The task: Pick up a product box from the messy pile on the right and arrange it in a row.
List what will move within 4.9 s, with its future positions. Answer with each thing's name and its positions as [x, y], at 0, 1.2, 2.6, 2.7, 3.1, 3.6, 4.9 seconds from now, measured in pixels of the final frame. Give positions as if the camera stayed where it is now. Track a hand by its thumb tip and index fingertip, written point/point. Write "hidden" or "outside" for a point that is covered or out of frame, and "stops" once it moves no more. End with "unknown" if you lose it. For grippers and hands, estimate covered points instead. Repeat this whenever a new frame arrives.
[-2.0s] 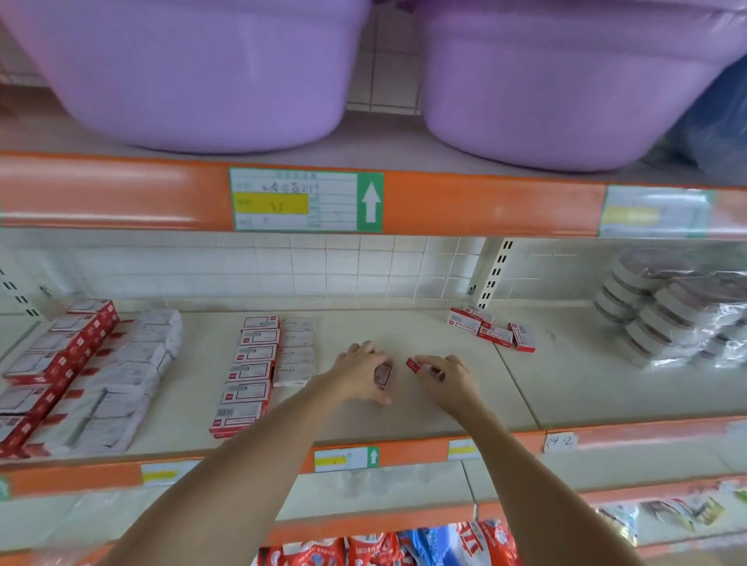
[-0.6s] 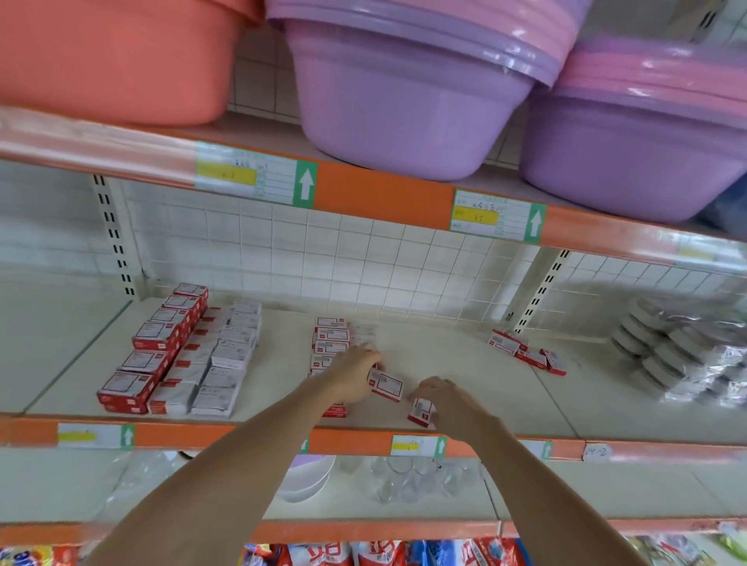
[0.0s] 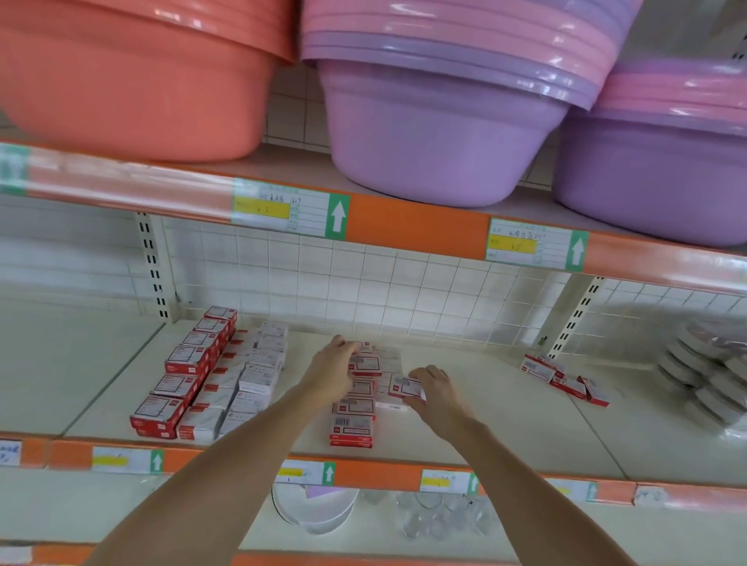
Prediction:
small red and white staple box: [405, 386] [375, 369] [360, 353] stops
small red and white staple box: [538, 369] [538, 369] [538, 369] [538, 369] [538, 369] [538, 369] [513, 381]
small red and white staple box: [568, 385] [568, 385] [568, 385] [568, 385] [568, 385] [568, 385] [551, 390]
left hand: [347, 374]/[360, 349] [344, 360]/[353, 345] [356, 359]/[357, 355] [376, 367]/[377, 357] [458, 378]/[453, 362] [540, 387]/[535, 366] [516, 381]/[509, 367]
right hand: [406, 393]/[411, 371] [372, 376]/[376, 354] [386, 378]/[380, 358] [398, 381]/[397, 358] [480, 403]/[481, 378] [573, 408]/[574, 387] [558, 398]/[560, 388]

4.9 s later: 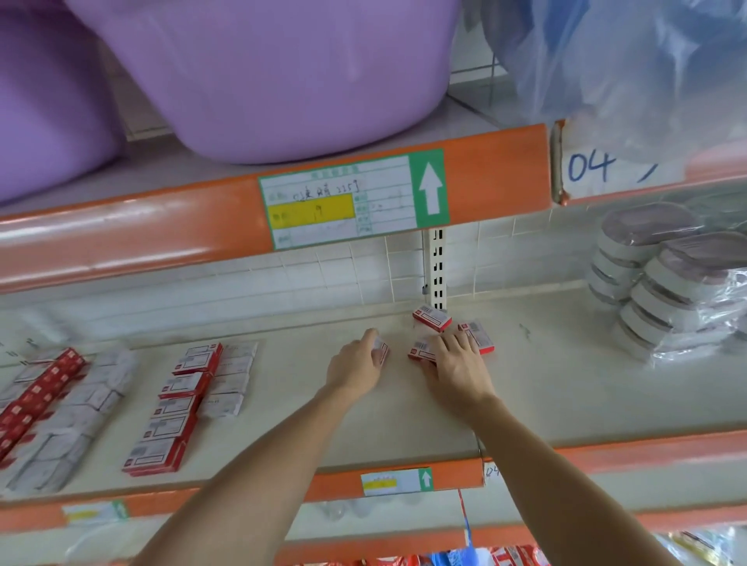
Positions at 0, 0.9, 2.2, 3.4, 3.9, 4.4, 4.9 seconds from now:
small red and white staple box: [381, 349] [350, 371] [340, 376] [140, 383] [133, 394] [134, 418] [143, 436]
small red and white staple box: [424, 350] [383, 368] [379, 367] [183, 406] [165, 407] [170, 405] [183, 400]
left hand: [376, 351]/[374, 333] [362, 385]/[345, 357] [355, 390]/[328, 364] [145, 395]/[120, 368] [132, 409]/[112, 377] [119, 452]/[142, 396] [135, 459]/[126, 439]
right hand: [426, 360]/[433, 346] [382, 379]/[387, 359] [379, 381]/[381, 357] [175, 420]/[179, 397] [161, 414]/[162, 402] [167, 402]/[170, 394] [193, 397]/[189, 391]

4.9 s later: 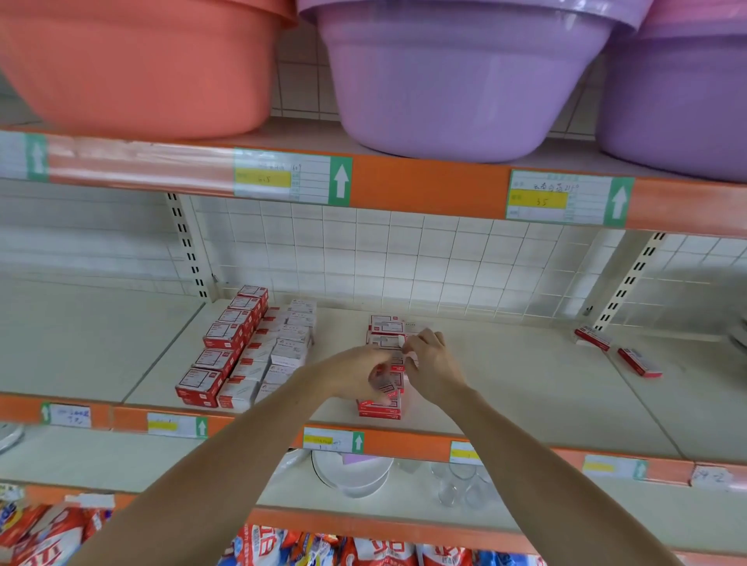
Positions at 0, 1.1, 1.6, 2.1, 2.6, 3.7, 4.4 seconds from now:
small red and white staple box: [592, 338] [592, 338] [592, 338] [592, 338] [593, 348] [504, 363] [498, 375]
small red and white staple box: [638, 362] [638, 362] [638, 362] [638, 362] [621, 363] [547, 366] [525, 376]
left hand: [390, 398]/[387, 379] [436, 355]/[436, 338] [548, 358]/[543, 333] [606, 361]/[603, 327] [586, 357]/[592, 336] [530, 371]/[516, 351] [502, 377]/[495, 360]
right hand: [412, 357]/[405, 351] [447, 363]/[446, 346] [579, 379]/[583, 361] [645, 376]/[650, 352] [630, 376]/[636, 370] [550, 374]/[552, 360] [517, 385]/[527, 372]

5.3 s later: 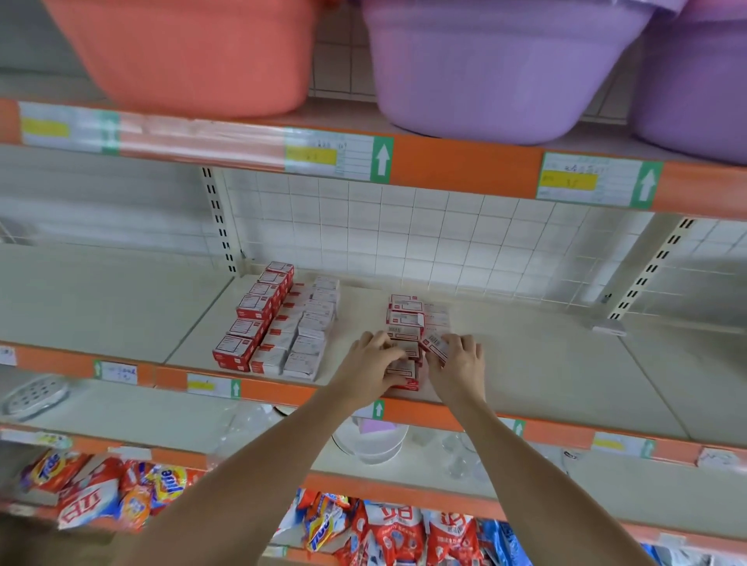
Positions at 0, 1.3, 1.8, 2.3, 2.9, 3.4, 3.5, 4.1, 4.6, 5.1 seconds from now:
small red and white staple box: [435, 347] [414, 292] [403, 302] stops
small white staple box: [609, 328] [609, 328] [609, 328] [609, 328] [609, 328] [609, 328] [609, 328] [576, 336] [510, 345] [511, 384]
left hand: [405, 377]/[405, 354] [393, 304]/[381, 289] [384, 306]/[372, 294] [390, 304]/[378, 295] [489, 343]/[478, 322] [582, 344]/[568, 325] [588, 341]/[573, 321] [575, 341]/[561, 322] [509, 341]/[504, 323] [489, 380]/[488, 368]
right hand: [429, 355]/[442, 339] [416, 297]/[419, 282] [404, 306]/[406, 295] [415, 304]/[413, 291] [510, 356]/[515, 342] [610, 355]/[614, 340] [617, 350]/[618, 335] [593, 350]/[582, 331] [524, 363]/[509, 344] [532, 400]/[512, 378]

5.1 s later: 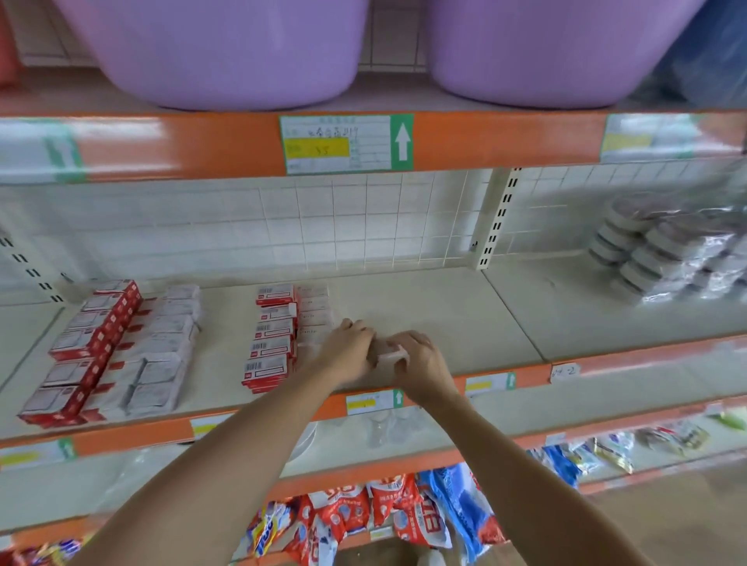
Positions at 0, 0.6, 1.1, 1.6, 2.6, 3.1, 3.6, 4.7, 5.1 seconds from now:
small red and white staple box: [277, 294] [277, 294] [277, 294] [277, 294] [277, 294] [277, 294] [277, 294] [269, 289] [249, 289]
small white staple box: [390, 354] [371, 364] [355, 357] [338, 367] [312, 348] stops
left hand: [369, 355]/[368, 343] [335, 371]/[342, 368] [308, 353]/[319, 354] [283, 338]/[291, 330] [277, 335]/[283, 322] [289, 335]/[292, 312] [289, 308]/[283, 282] [263, 296]/[265, 282] [240, 296]/[244, 281]
right hand: [406, 367]/[388, 349] [376, 376]/[368, 358] [340, 378]/[354, 351] [341, 369]/[335, 356] [319, 353]/[324, 346] [321, 338]/[326, 321] [321, 316]/[325, 295] [300, 289]/[298, 276] [283, 280]/[282, 274]

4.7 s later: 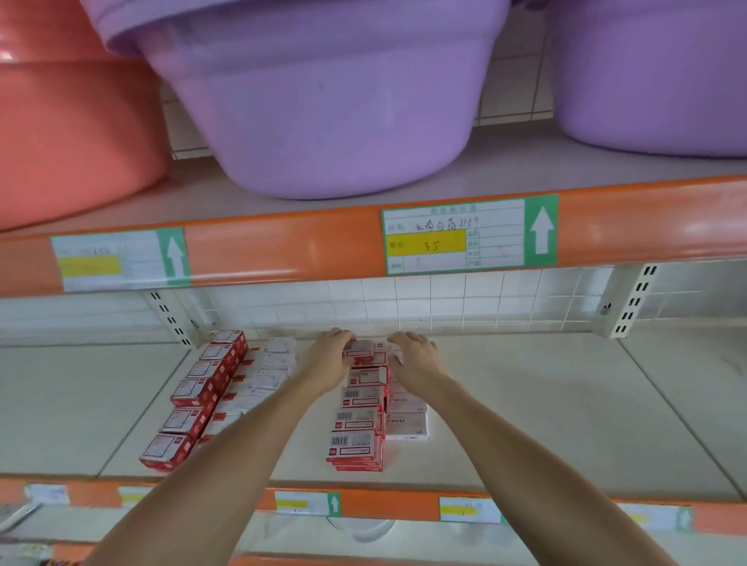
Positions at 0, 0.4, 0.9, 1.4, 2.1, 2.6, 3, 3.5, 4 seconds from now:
small red and white staple box: [360, 348] [342, 346] [339, 347] [336, 345] [341, 343] [333, 342] [343, 344] [369, 349] [370, 341]
small red and white staple box: hidden [365, 347] [362, 343] [373, 324] [372, 342] [368, 348] [370, 348] hidden hidden
left hand: [353, 357]/[356, 341] [332, 354]/[336, 338] [326, 353]/[332, 338] [326, 350]/[331, 335] [334, 349]/[336, 333] [326, 350]/[328, 334] [339, 351]/[341, 335] [366, 349]/[362, 333] [358, 324]/[355, 329]
right hand: [392, 352]/[390, 337] [374, 339]/[374, 331] [377, 344]/[371, 334] [376, 333]/[378, 324] [378, 337]/[383, 331] [390, 341]/[389, 343] [379, 343]/[382, 340] [389, 343]/[385, 342] [378, 334]/[376, 335]

